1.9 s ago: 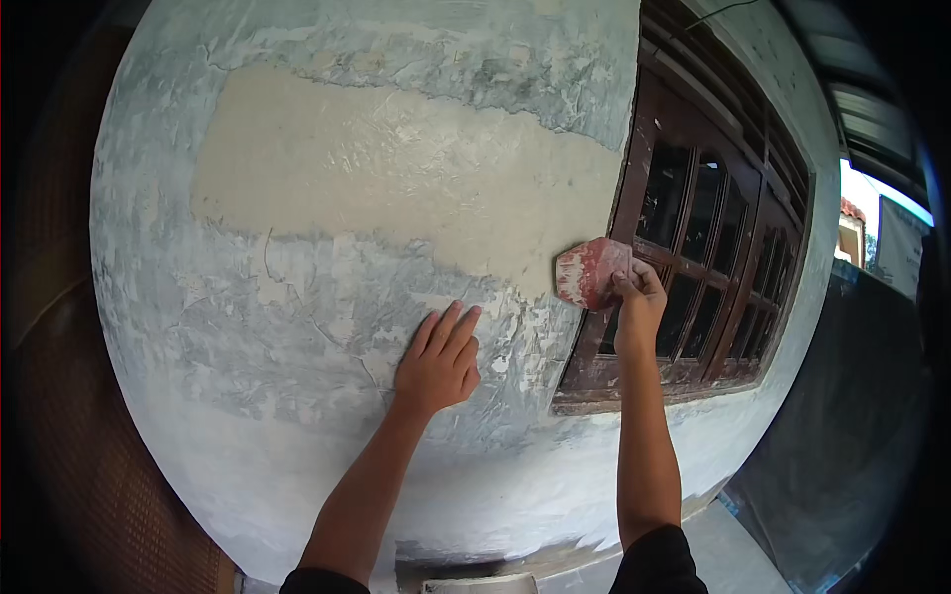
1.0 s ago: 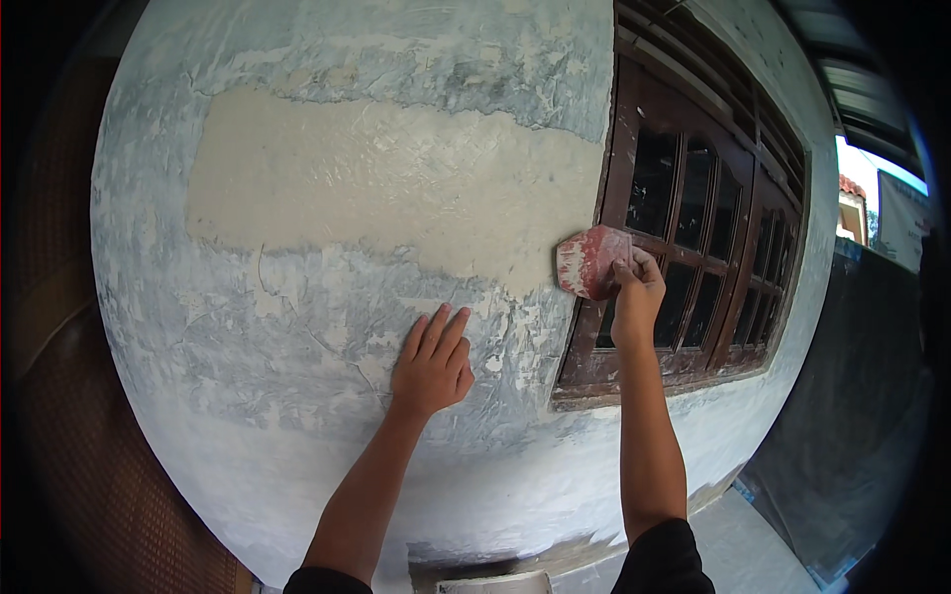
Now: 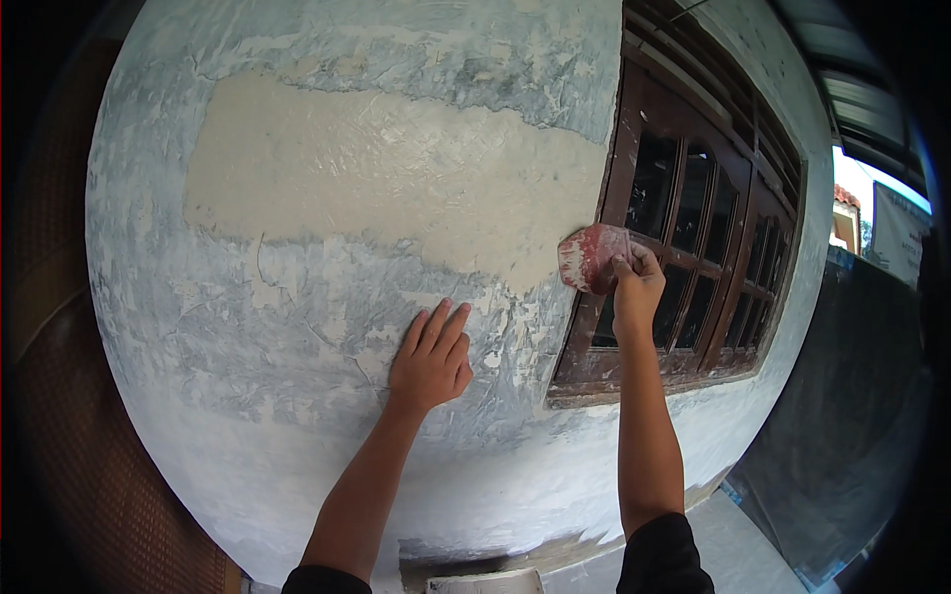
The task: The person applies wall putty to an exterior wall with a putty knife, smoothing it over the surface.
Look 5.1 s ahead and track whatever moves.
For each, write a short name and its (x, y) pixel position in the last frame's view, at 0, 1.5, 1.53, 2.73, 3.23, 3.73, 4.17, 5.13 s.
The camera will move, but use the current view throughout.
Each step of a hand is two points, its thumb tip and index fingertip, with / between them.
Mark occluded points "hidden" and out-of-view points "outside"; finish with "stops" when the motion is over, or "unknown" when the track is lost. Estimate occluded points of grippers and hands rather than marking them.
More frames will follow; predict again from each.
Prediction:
red plastic putty scraper: (593, 258) (532, 505) (529, 514) outside outside outside outside (517, 577)
left hand: (460, 356)/(456, 343) (463, 534)/(469, 521) (461, 541)/(469, 528) outside outside outside outside (453, 585)/(462, 568)
right hand: (618, 259)/(620, 246) (550, 506)/(550, 497) (546, 514)/(546, 505) outside outside outside outside (529, 580)/(528, 575)

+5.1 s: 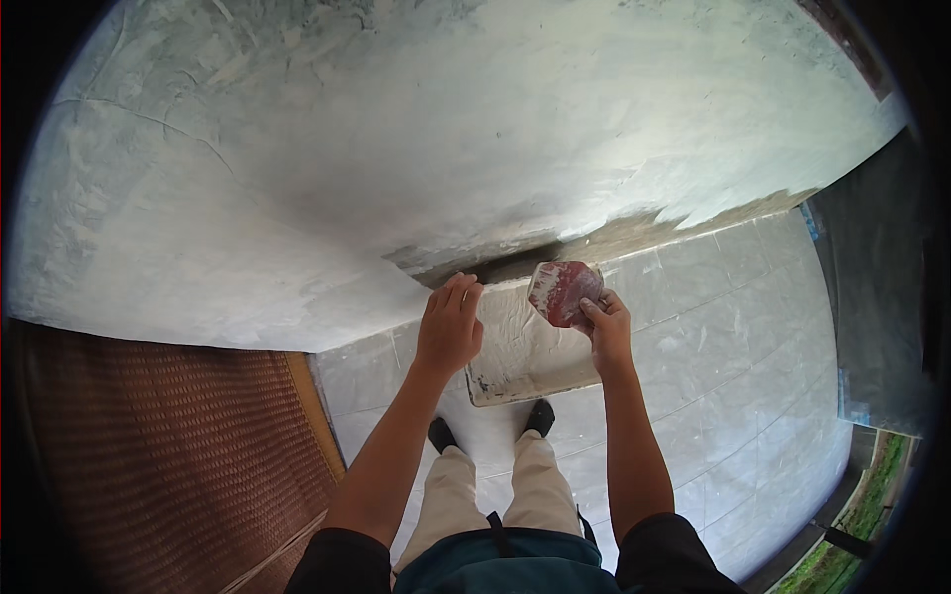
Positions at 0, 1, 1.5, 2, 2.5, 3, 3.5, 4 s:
red plastic putty scraper: (565, 293) outside hidden hidden hidden hidden hidden hidden
left hand: (469, 317)/(477, 289) outside unknown
right hand: (582, 300)/(581, 288) outside unknown

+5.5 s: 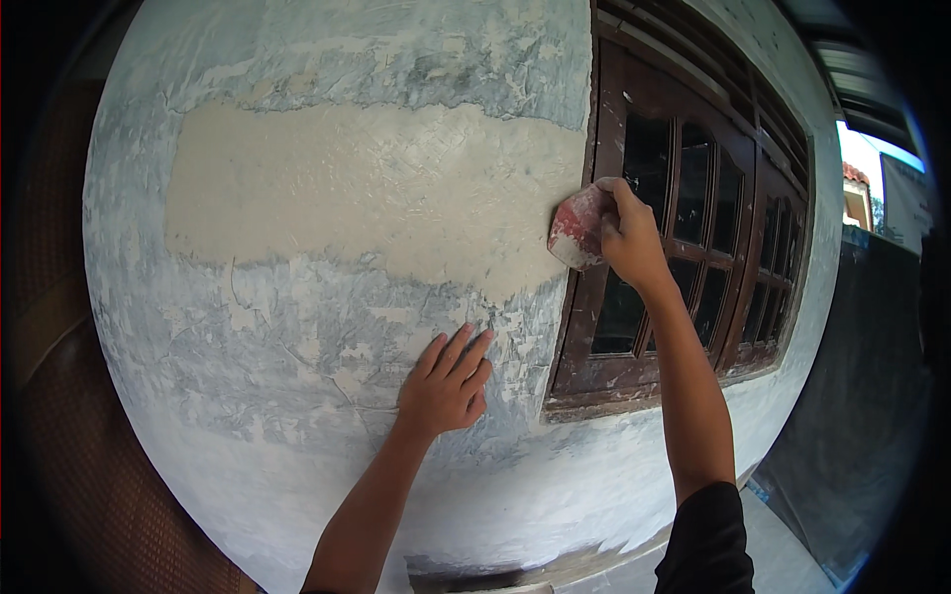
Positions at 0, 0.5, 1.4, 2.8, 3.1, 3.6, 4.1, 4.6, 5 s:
red plastic putty scraper: (582, 226) (566, 249) (579, 231) (579, 227) (578, 229) (578, 237) (589, 237) (607, 245) (584, 253)
right hand: (611, 223)/(598, 192) (596, 236)/(587, 206) (616, 219)/(606, 188) (612, 218)/(604, 189) (612, 223)/(606, 195) (616, 224)/(607, 196) (625, 230)/(620, 203) (629, 248)/(628, 225) (618, 256)/(618, 234)

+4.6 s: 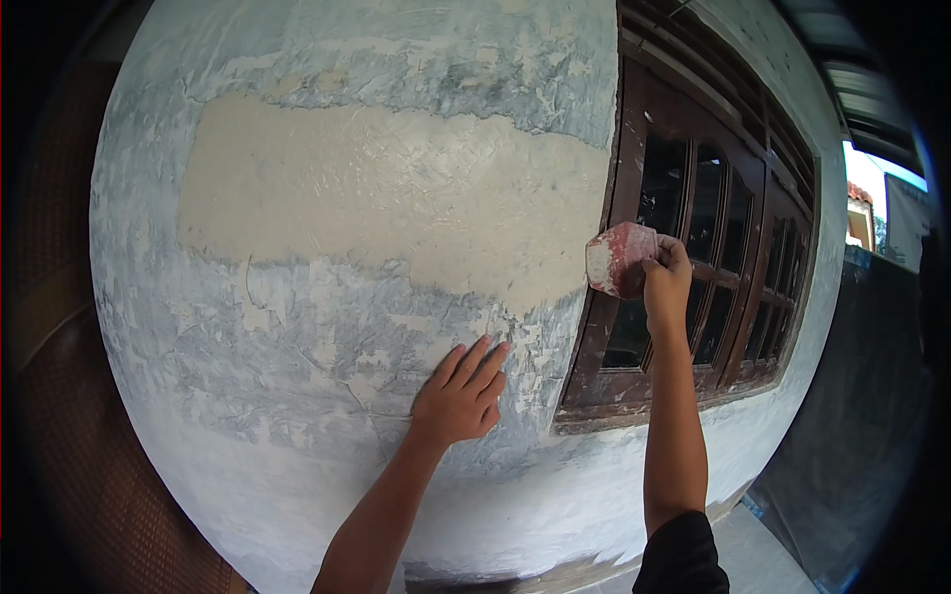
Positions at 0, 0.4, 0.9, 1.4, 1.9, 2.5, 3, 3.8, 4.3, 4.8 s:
red plastic putty scraper: (621, 260) (598, 267) (607, 270) (594, 265) (589, 270) (594, 230) (588, 237) (604, 237) (619, 304) (592, 288)
right hand: (643, 264)/(642, 241) (631, 271)/(633, 250) (631, 274)/(635, 254) (622, 271)/(624, 252) (622, 280)/(626, 259) (620, 224)/(610, 198) (620, 223)/(611, 196) (637, 235)/(633, 212) (637, 306)/(644, 293) (623, 296)/(628, 278)

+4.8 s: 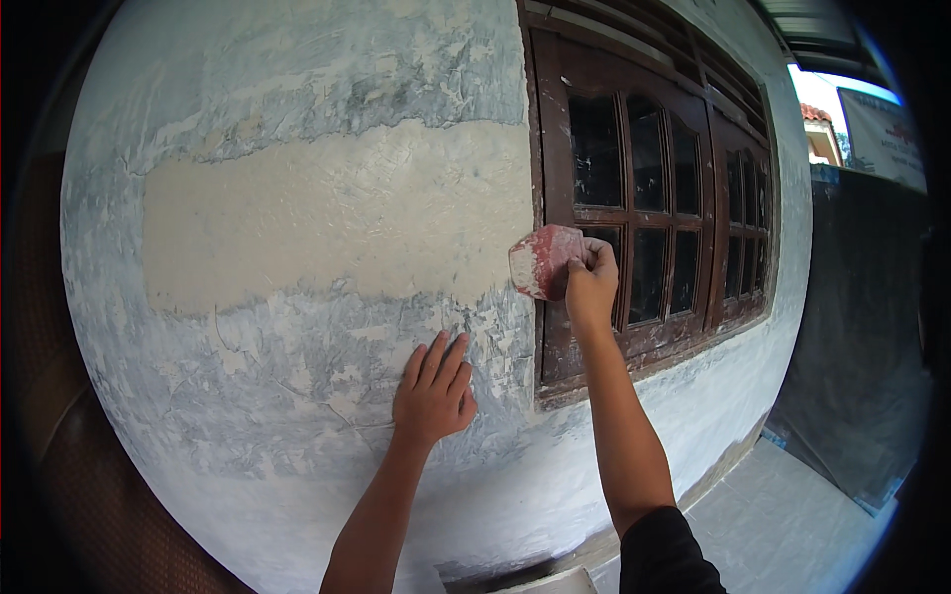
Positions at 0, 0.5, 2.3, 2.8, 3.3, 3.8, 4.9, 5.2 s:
red plastic putty scraper: (545, 263) (572, 275) (557, 274) (559, 271) (565, 277) (551, 245) (573, 256) (543, 250)
right hand: (577, 264)/(580, 245) (591, 277)/(596, 261) (583, 273)/(585, 258) (587, 276)/(592, 259) (587, 277)/(593, 262) (580, 247)/(583, 231) (589, 256)/(592, 240) (571, 251)/(574, 233)

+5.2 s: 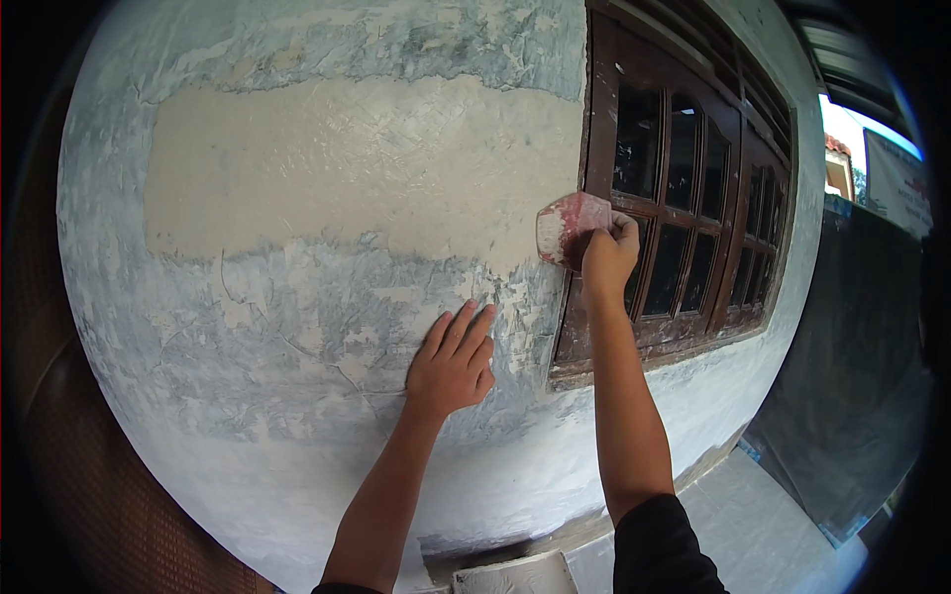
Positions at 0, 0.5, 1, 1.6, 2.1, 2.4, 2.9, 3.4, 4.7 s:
red plastic putty scraper: (574, 230) (572, 301) (530, 240) (532, 208) (530, 210) (554, 240) (553, 432) (535, 561) (526, 583)
right hand: (602, 235)/(606, 218) (601, 295)/(604, 281) (557, 223)/(551, 205) (553, 197)/(547, 173) (553, 202)/(547, 179) (586, 235)/(586, 221) (573, 431)/(572, 417) (550, 559)/(548, 550) (534, 587)/(537, 580)

